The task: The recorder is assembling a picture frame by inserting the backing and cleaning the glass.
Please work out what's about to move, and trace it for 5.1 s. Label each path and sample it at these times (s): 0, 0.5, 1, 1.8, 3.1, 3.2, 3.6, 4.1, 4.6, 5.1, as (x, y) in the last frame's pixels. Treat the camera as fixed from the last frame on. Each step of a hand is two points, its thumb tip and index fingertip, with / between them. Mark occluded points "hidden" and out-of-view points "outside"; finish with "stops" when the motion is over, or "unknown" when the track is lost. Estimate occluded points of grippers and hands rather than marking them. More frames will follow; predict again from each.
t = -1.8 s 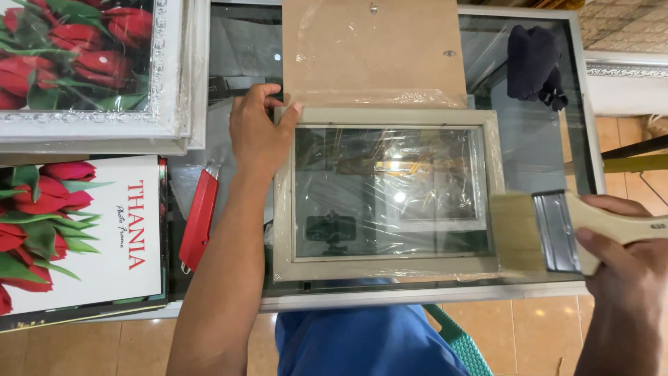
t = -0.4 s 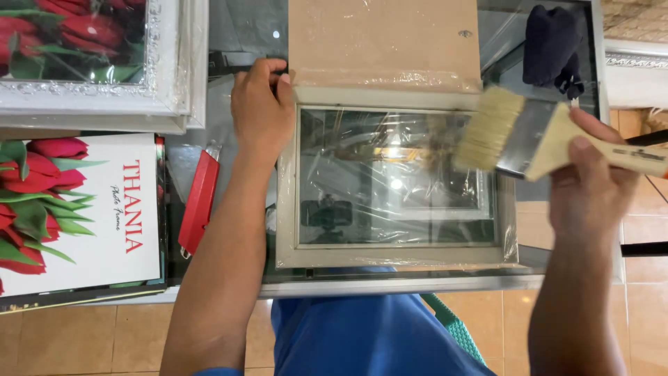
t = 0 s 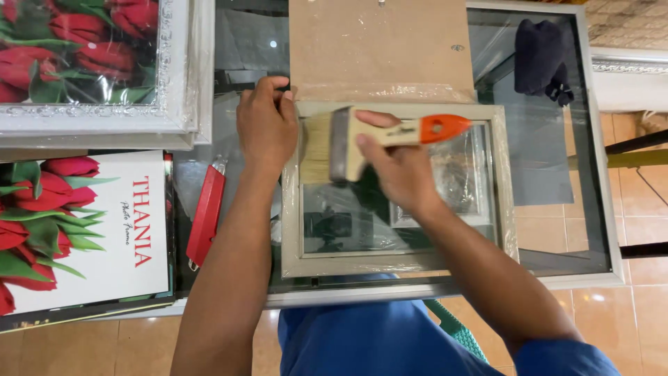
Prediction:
wide paintbrush with orange handle tip: (376, 139) (621, 146) (562, 179) stops
dark navy cleaning cloth: (540, 56) (540, 56) (536, 58) (377, 136) (439, 154) (474, 159) (315, 132) (370, 226) (385, 225) (473, 164)
left hand: (289, 98)/(288, 87) (291, 99)/(281, 82) (289, 103)/(279, 86) (295, 98)/(286, 104) (296, 101)/(290, 108) (296, 102)/(290, 108) (296, 100)/(287, 106) (315, 108)/(290, 108) stops
right hand: (356, 143)/(357, 117) (613, 145)/(626, 167) (533, 44)/(568, 21) (373, 150)/(383, 137) (446, 169)/(445, 144) (483, 170)/(487, 147) (327, 146)/(316, 130) (403, 239)/(372, 237) (405, 230)/(399, 237) (476, 183)/(478, 158)

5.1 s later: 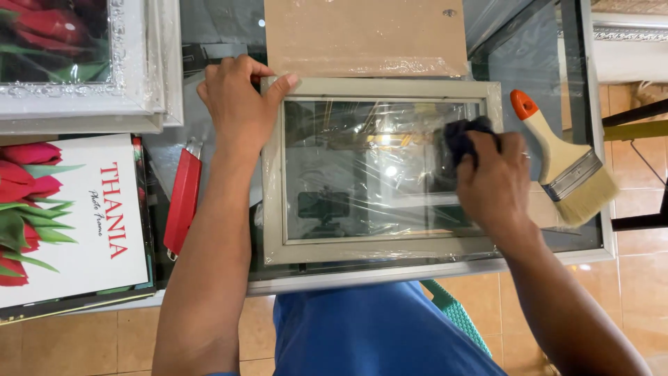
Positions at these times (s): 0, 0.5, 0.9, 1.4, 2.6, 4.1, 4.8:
dark navy cleaning cloth: (467, 141) (300, 113) (477, 124) (324, 138) (354, 138) (410, 216) (466, 139)
left hand: (295, 78)/(269, 82) (291, 75)/(268, 81) (293, 74)/(270, 81) (290, 75)/(265, 76) (344, 132)/(359, 133) (365, 229)/(393, 228) (455, 164)/(452, 158)
right hand: (470, 161)/(472, 134) (312, 148)/(305, 116) (479, 143)/(479, 124) (326, 159)/(324, 144) (355, 150)/(361, 120) (485, 121)/(480, 91) (487, 123)/(485, 93)

